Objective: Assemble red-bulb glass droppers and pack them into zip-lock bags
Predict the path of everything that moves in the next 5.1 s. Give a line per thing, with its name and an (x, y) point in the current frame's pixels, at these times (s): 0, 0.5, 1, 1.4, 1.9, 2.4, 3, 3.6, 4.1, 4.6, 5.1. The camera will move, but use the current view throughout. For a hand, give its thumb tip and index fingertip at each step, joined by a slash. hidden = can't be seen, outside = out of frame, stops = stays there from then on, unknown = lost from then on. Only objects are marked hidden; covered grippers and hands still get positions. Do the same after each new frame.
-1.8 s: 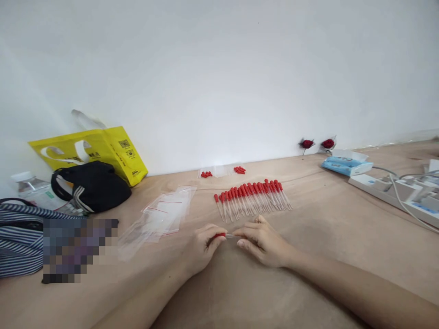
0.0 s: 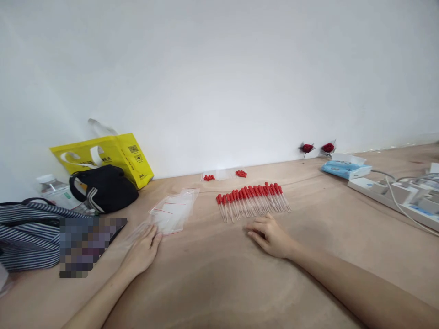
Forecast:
clear zip-lock bag: (141, 236) (161, 243) (221, 247) (221, 246) (225, 245) (226, 245) (226, 248) (228, 247) stops
red-bulb glass dropper: hidden hidden hidden hidden hidden (249, 202) (265, 217) (237, 241) (231, 245) stops
red-bulb glass dropper: hidden hidden hidden hidden hidden hidden hidden hidden hidden (253, 199) (269, 210)
left hand: (159, 234)/(158, 227) (167, 236)/(180, 219) (226, 276)/(238, 244) (228, 274)/(234, 236) (225, 263)/(228, 231) (225, 264)/(228, 233) (220, 264)/(225, 231) (222, 265)/(224, 227) (219, 266)/(225, 235) (216, 271)/(224, 239) (220, 267)/(226, 243)
right hand: (251, 233)/(245, 233) (254, 231)/(247, 229) (253, 249)/(244, 241) (257, 282)/(239, 264) (250, 235)/(249, 238) (241, 190)/(242, 190) (273, 196)/(275, 201) (250, 239)/(252, 239) (255, 200)/(253, 202) (243, 186)/(245, 188) (278, 189)/(278, 196)

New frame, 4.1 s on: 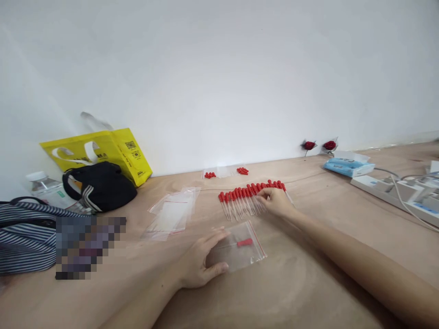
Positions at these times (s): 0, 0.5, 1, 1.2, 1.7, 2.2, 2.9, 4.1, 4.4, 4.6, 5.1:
clear zip-lock bag: (237, 248) (238, 249) (239, 248) (240, 247) (240, 245) (239, 246) (241, 246) (245, 244) stops
red-bulb glass dropper: hidden (257, 197) (275, 209) (274, 217) (247, 238) (239, 242) (242, 236) stops
right hand: (259, 198)/(257, 201) (245, 184)/(247, 186) (285, 187)/(284, 195) (285, 201)/(284, 208) (258, 235)/(258, 228) (255, 247)/(254, 228) (259, 197)/(258, 198) (288, 201)/(287, 209) (289, 201)/(289, 210) (284, 204)/(284, 211) (285, 205)/(284, 212)

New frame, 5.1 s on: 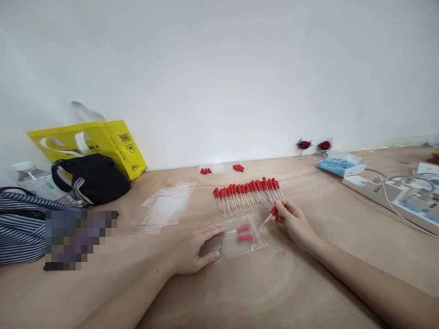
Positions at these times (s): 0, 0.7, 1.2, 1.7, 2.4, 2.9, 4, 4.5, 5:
red-bulb glass dropper: (268, 219) (251, 230) (237, 239) (234, 236) stops
red-bulb glass dropper: hidden hidden hidden hidden (264, 192) (266, 192) (268, 217) (251, 233) (240, 238)
right hand: (276, 202)/(276, 209) (264, 218)/(264, 221) (250, 240)/(247, 238) (256, 215)/(254, 217) (257, 179)/(257, 179) (257, 182)/(257, 181) (280, 201)/(278, 203) (264, 228)/(261, 223) (255, 234)/(259, 236)

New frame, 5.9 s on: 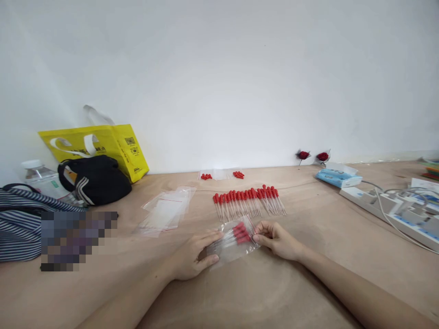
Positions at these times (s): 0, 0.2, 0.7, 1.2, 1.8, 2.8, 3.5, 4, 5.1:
clear zip-lock bag: (232, 241) (236, 242) (234, 243) (235, 243) (234, 242) (232, 242) (233, 248) (212, 267) (199, 206)
red-bulb glass dropper: (230, 237) (232, 237) (232, 237) (232, 237) (232, 237) (232, 239) (230, 242) (212, 256) (195, 206)
red-bulb glass dropper: (229, 232) (231, 233) (231, 233) (231, 233) (231, 233) (231, 235) (228, 238) (210, 252) (191, 207)
red-bulb glass dropper: (232, 240) (233, 241) (233, 241) (233, 241) (233, 241) (234, 243) (231, 246) (215, 259) (198, 206)
red-bulb glass dropper: (234, 244) (234, 245) (234, 245) (234, 245) (234, 245) (235, 246) (232, 249) (218, 262) (201, 205)
red-bulb glass dropper: hidden hidden (268, 198) (273, 205) (260, 233) (240, 248) (234, 254) (221, 265) (205, 205)
left hand: (216, 258)/(225, 235) (216, 259)/(226, 238) (214, 257)/(227, 240) (213, 253)/(224, 237) (216, 255)/(224, 234) (218, 258)/(225, 236) (216, 264)/(224, 242) (228, 253)/(226, 238) (164, 206)/(162, 203)
right hand: (253, 239)/(258, 242) (256, 224)/(260, 228) (260, 184)/(262, 186) (280, 183)/(278, 192) (271, 218)/(272, 224) (253, 244)/(259, 247) (254, 244)/(257, 232) (238, 248)/(236, 230) (246, 243)/(244, 233)

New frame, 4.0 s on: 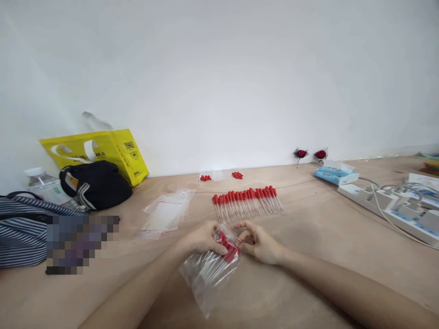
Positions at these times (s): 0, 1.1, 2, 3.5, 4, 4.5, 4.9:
clear zip-lock bag: (211, 268) (197, 209) stops
red-bulb glass dropper: (212, 257) (194, 208) stops
red-bulb glass dropper: (209, 253) (190, 209) stops
red-bulb glass dropper: (215, 260) (197, 208) stops
red-bulb glass dropper: (217, 262) (201, 207) stops
red-bulb glass dropper: (221, 265) (204, 207) stops
clear zip-lock bag: (162, 216) (164, 215) (200, 231) (232, 247) (238, 249) stops
left hand: (227, 253)/(225, 239) (164, 209)/(162, 206) (201, 214)/(199, 204) (226, 265)/(232, 238) stops
right hand: (237, 248)/(235, 231) (245, 243)/(243, 233) (250, 238)/(250, 235) (266, 278)/(245, 241) (268, 198)/(269, 203) (269, 184)/(271, 188) (287, 184)/(286, 191)

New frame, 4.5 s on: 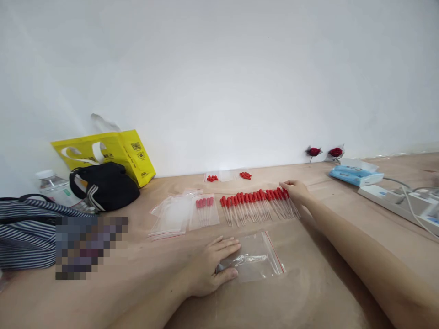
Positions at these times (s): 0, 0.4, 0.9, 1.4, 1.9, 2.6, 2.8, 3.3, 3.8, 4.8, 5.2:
red-bulb glass dropper: (291, 199) (295, 209) (265, 241) (250, 247) (247, 246) (247, 246) (247, 246) (248, 245) (248, 244) (246, 240) (246, 240)
red-bulb glass dropper: hidden hidden hidden hidden (288, 202) (295, 207) (284, 225) (260, 252) (254, 245) (248, 243) (248, 243)
left hand: (237, 274)/(243, 247) (238, 272)/(243, 244) (238, 272)/(241, 237) (239, 274)/(241, 238) (237, 269)/(241, 242) (234, 268)/(239, 247) (233, 268)/(237, 243) (234, 271)/(238, 236) stops
right hand: (280, 184)/(282, 189) (303, 186)/(301, 193) (278, 231)/(278, 230) (262, 239)/(268, 235) (279, 188)/(279, 188) (300, 182)/(299, 189) (297, 205)/(296, 211) (273, 249)/(268, 246) (266, 247)/(264, 244) (259, 188)/(262, 190) (275, 177)/(273, 184)

